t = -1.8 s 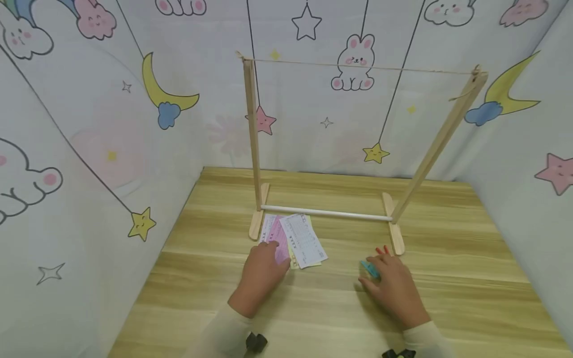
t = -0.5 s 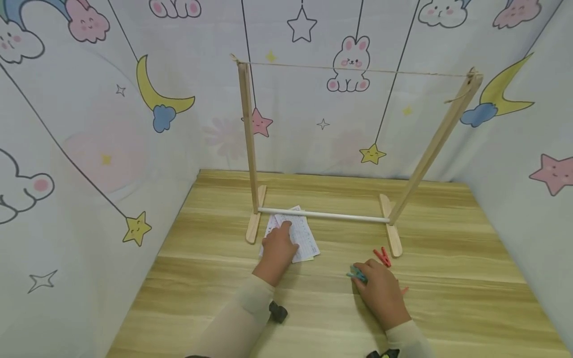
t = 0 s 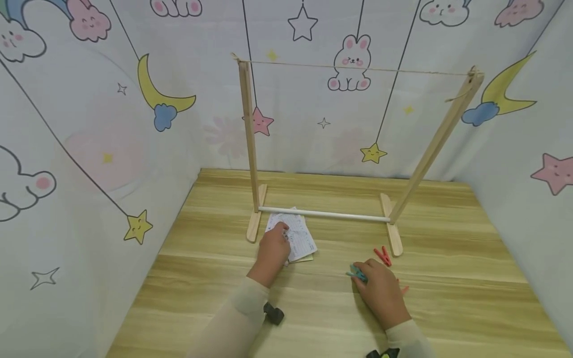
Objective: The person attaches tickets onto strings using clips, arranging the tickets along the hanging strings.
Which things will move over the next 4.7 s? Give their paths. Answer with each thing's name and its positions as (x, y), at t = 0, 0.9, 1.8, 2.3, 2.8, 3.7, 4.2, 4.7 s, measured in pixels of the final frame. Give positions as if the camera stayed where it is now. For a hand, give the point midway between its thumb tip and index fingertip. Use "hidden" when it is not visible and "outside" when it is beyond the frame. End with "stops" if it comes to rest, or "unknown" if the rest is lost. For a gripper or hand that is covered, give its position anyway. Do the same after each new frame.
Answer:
white printed ticket: (295, 235) (294, 236) (274, 197) (264, 143) (270, 120) (268, 110) stops
blue clip: (358, 273) (352, 270) (360, 227) (357, 154) (330, 92) (268, 50) (266, 60) (263, 61)
left hand: (281, 232) (278, 232) (256, 201) (249, 153) (256, 132) (253, 122) stops
right hand: (347, 269) (340, 267) (356, 223) (355, 154) (331, 89) (269, 41) (266, 51) (261, 55)

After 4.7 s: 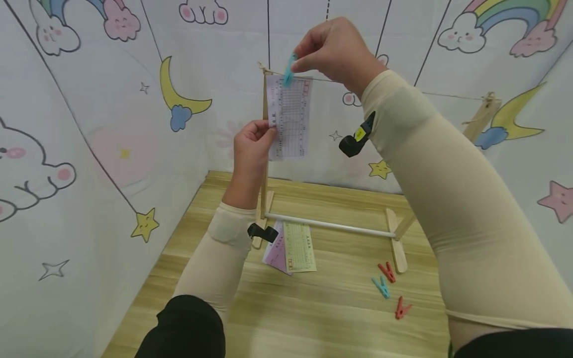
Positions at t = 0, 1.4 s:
right hand: (288, 66) (322, 58)

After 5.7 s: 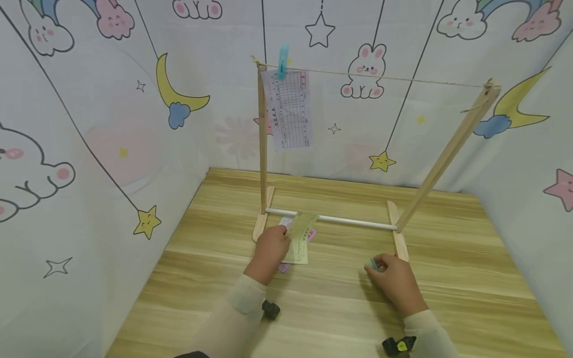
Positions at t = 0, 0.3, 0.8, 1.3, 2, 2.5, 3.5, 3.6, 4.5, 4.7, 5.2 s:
yellow ticket: (300, 237) (301, 238) (306, 232) (310, 211) (325, 153) (324, 125) (323, 114) stops
blue clip: (374, 265) (369, 257) (367, 252) (371, 239) (381, 148) (352, 70) (331, 63) (330, 64) (328, 69) stops
left hand: (283, 238) (285, 239) (292, 232) (293, 214) (312, 160) (308, 137) (308, 124) (307, 123) (307, 124) (307, 124) (302, 127)
right hand: (363, 263) (361, 255) (358, 244) (364, 231) (383, 148) (357, 71) (336, 58) (334, 58) (329, 65) (330, 64) (346, 60)

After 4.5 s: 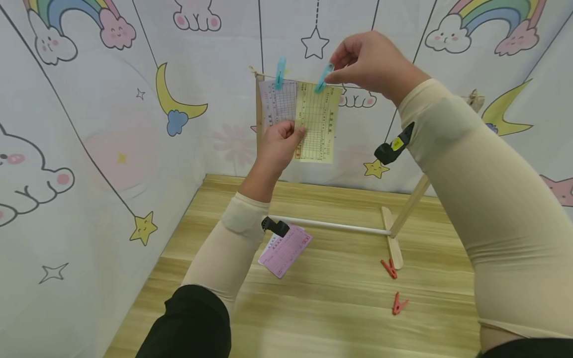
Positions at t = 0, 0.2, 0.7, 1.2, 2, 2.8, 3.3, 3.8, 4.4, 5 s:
pink ticket: (286, 251) (286, 251) (286, 251) (286, 251) (286, 251) (295, 244) stops
red clip: (389, 268) (389, 268) (389, 268) (389, 268) (389, 268) (389, 263) (382, 261) (381, 260) (378, 254) (375, 253)
left hand: (303, 130) (303, 131) (298, 133) (295, 138) (283, 211) (279, 252) (279, 253) (279, 252) (280, 256) (280, 244)
right hand: (323, 76) (324, 74) (339, 71) (374, 100) (389, 239) (378, 264) (373, 263) (373, 254) (365, 253) (366, 248)

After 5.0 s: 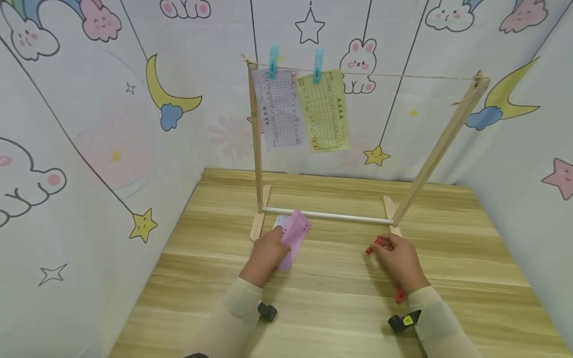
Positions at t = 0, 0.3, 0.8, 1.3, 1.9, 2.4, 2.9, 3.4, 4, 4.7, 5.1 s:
pink ticket: (293, 239) (296, 237) (308, 207) (340, 159) (352, 134) (356, 128) (357, 122) (356, 121) (355, 120) (367, 113) (367, 113)
red clip: (376, 245) (377, 241) (393, 204) (412, 114) (388, 64) (376, 58) (368, 74) stops
left hand: (281, 238) (282, 237) (295, 204) (324, 159) (339, 138) (342, 132) (343, 127) (343, 126) (339, 124) (296, 166) (282, 220)
right hand: (367, 239) (368, 235) (387, 202) (410, 115) (387, 62) (375, 54) (369, 68) (365, 71) (364, 66) (410, 105) (407, 203)

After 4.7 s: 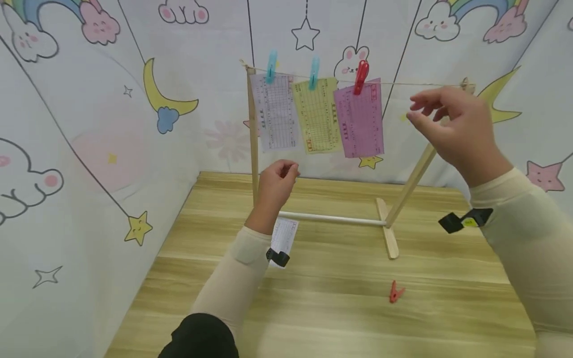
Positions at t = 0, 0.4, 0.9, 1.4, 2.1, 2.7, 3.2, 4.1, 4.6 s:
white ticket with blank back: (283, 240) (283, 240) (285, 230) (286, 233) (289, 240) (292, 232) (294, 243) (318, 253) (322, 252)
red clip: (396, 292) (396, 292) (396, 292) (392, 291) (386, 286) stops
left hand: (293, 168) (279, 221) (279, 241) (277, 241) (280, 243) (284, 238) (281, 231) (281, 233) (300, 258)
right hand: (402, 109) (400, 203) (393, 272) (387, 277) (375, 269) stops

